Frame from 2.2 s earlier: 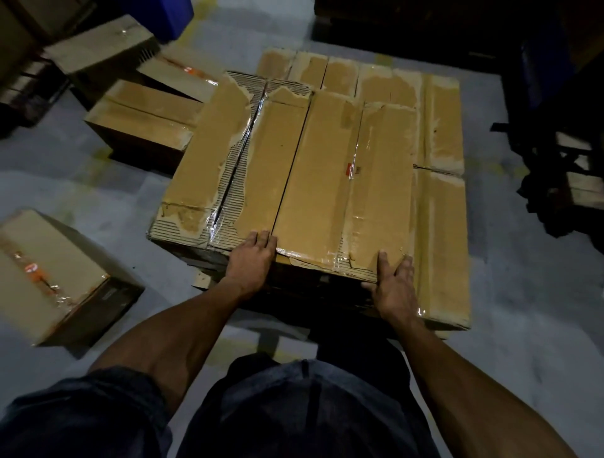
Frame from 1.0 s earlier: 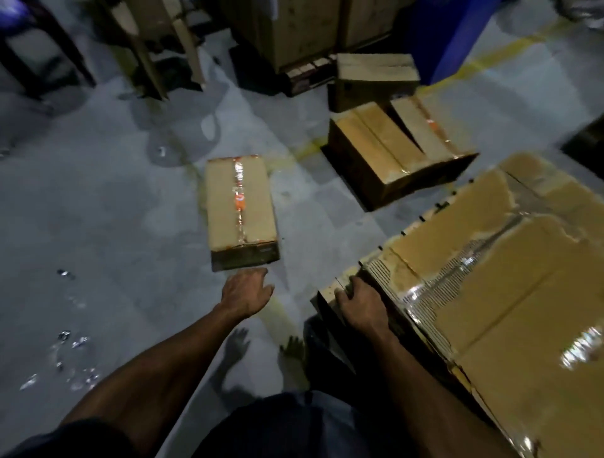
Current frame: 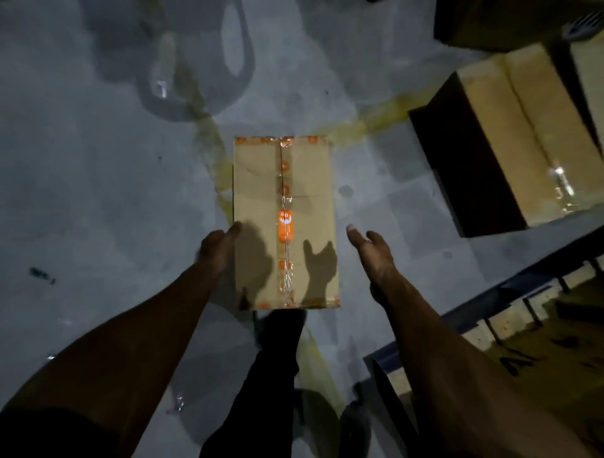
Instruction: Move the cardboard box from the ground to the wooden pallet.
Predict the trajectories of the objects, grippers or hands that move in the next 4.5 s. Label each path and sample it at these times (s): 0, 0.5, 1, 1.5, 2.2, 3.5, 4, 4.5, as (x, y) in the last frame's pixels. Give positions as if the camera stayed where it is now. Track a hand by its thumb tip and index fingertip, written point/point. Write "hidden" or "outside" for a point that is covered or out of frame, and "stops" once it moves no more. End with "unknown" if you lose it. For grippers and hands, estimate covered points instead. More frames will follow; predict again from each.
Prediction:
pale cardboard box with orange-logo tape: (285, 222) (284, 218) (287, 216) (307, 225) outside hidden hidden hidden
left hand: (238, 224)/(234, 242) (254, 215)/(243, 219) (253, 212)/(242, 217) (271, 209)/(254, 211) unknown
right hand: (349, 227)/(368, 232) (319, 214)/(336, 222) (313, 218)/(324, 224) (346, 232)/(358, 244) outside unknown

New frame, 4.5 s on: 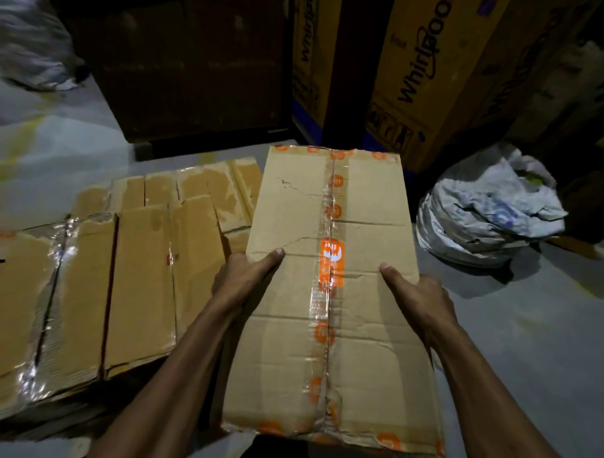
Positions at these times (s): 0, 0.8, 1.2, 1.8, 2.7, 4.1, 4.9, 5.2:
pale cardboard box with orange-logo tape: (330, 279) (314, 209) (297, 230) (277, 250) (271, 246) (272, 246) (274, 258) (274, 260)
left hand: (284, 248)/(271, 267) (292, 188)/(273, 205) (275, 210)/(247, 218) (254, 242)/(228, 240) (256, 286)/(236, 272) (258, 309)/(241, 305) (234, 235)/(212, 227) (233, 235)/(212, 228)
right hand: (387, 260)/(394, 279) (355, 170)/(357, 191) (327, 194)/(335, 209) (301, 226)/(306, 232) (311, 264)/(321, 244) (309, 295)/(311, 265) (241, 202)/(246, 184) (238, 202)/(245, 193)

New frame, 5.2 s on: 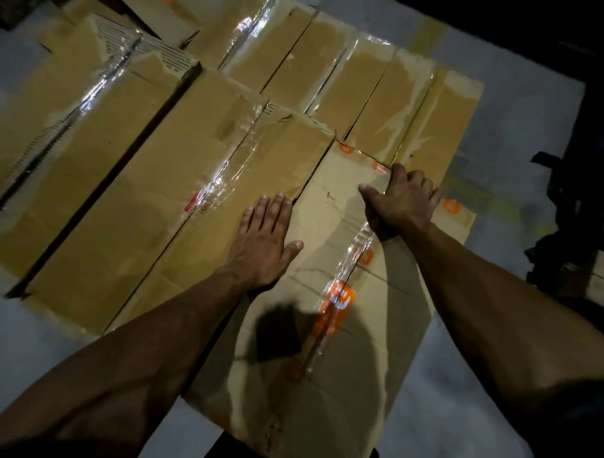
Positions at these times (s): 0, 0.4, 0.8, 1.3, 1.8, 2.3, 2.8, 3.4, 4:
left hand: (298, 240)/(284, 198) (295, 241)/(283, 198) (297, 239)/(285, 196) (267, 293)/(258, 281) outside outside outside outside outside
right hand: (361, 184)/(392, 170) (359, 186)/(392, 171) (363, 196)/(398, 174) (305, 376)/(314, 360) outside outside outside outside outside

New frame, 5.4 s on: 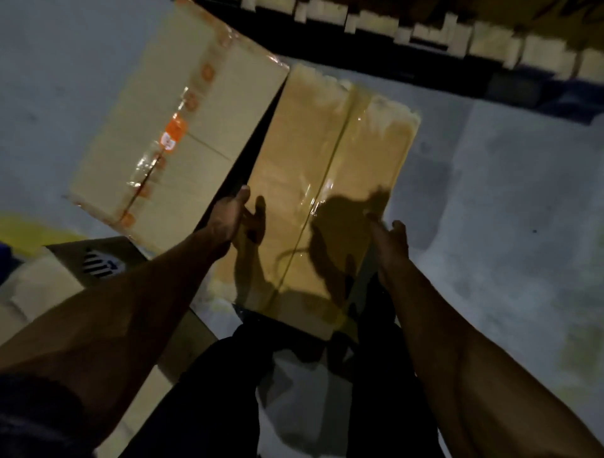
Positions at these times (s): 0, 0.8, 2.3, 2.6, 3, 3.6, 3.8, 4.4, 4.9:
left hand: (249, 192)/(253, 207) (280, 196)/(269, 195) unknown
right hand: (367, 209)/(391, 220) (355, 215)/(381, 215) unknown

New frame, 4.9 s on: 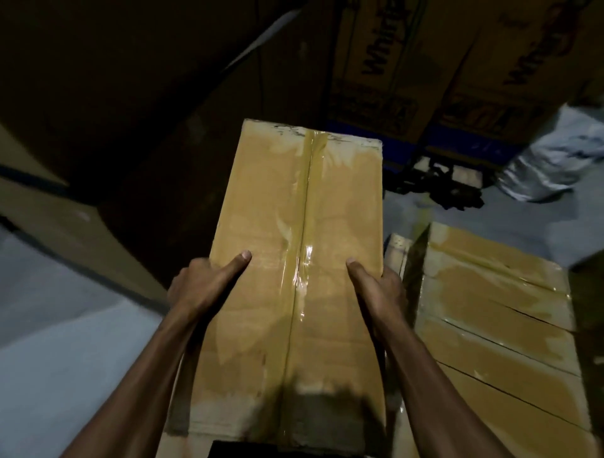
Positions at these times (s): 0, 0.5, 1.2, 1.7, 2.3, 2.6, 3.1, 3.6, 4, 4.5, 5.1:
yellow-brown cardboard box with tan tape: (297, 279) (354, 199) (442, 146) (468, 147) (506, 189) (532, 210) (532, 234) (534, 223) (528, 213) (529, 215) (530, 219)
left hand: (250, 251)/(225, 287) (329, 163)/(301, 182) (431, 112)/(408, 123) (471, 126)/(467, 129) (514, 168)/(511, 170) (543, 186)/(537, 190) (521, 216)/(535, 209) (498, 203)/(504, 204) (462, 195)/(486, 196) stops
right hand: (351, 254)/(360, 263) (406, 195)/(411, 209) (487, 149)/(488, 169) (502, 157)/(498, 178) (534, 208)/(524, 227) (555, 234)/(547, 253) (537, 254)/(544, 277) (491, 230)/(508, 252) (453, 218)/(487, 241) (454, 227)/(487, 242) (454, 227)/(489, 243)

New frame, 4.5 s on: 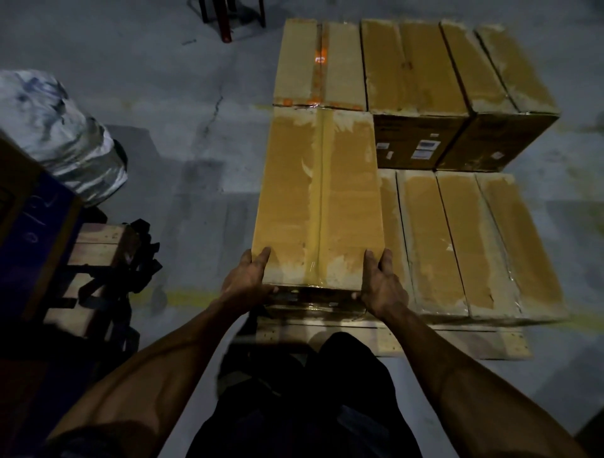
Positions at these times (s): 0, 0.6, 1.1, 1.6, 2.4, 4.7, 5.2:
yellow-brown cardboard box with tan tape: (318, 198) (320, 197) (324, 193) (305, 201) (305, 201) hidden hidden
left hand: (279, 286)/(265, 244) (275, 279)/(265, 245) (283, 283)/(271, 260) (360, 276)/(360, 255) outside unknown
right hand: (353, 295)/(369, 251) (355, 295)/(371, 249) (366, 288)/(380, 253) (423, 344)/(451, 336) outside unknown

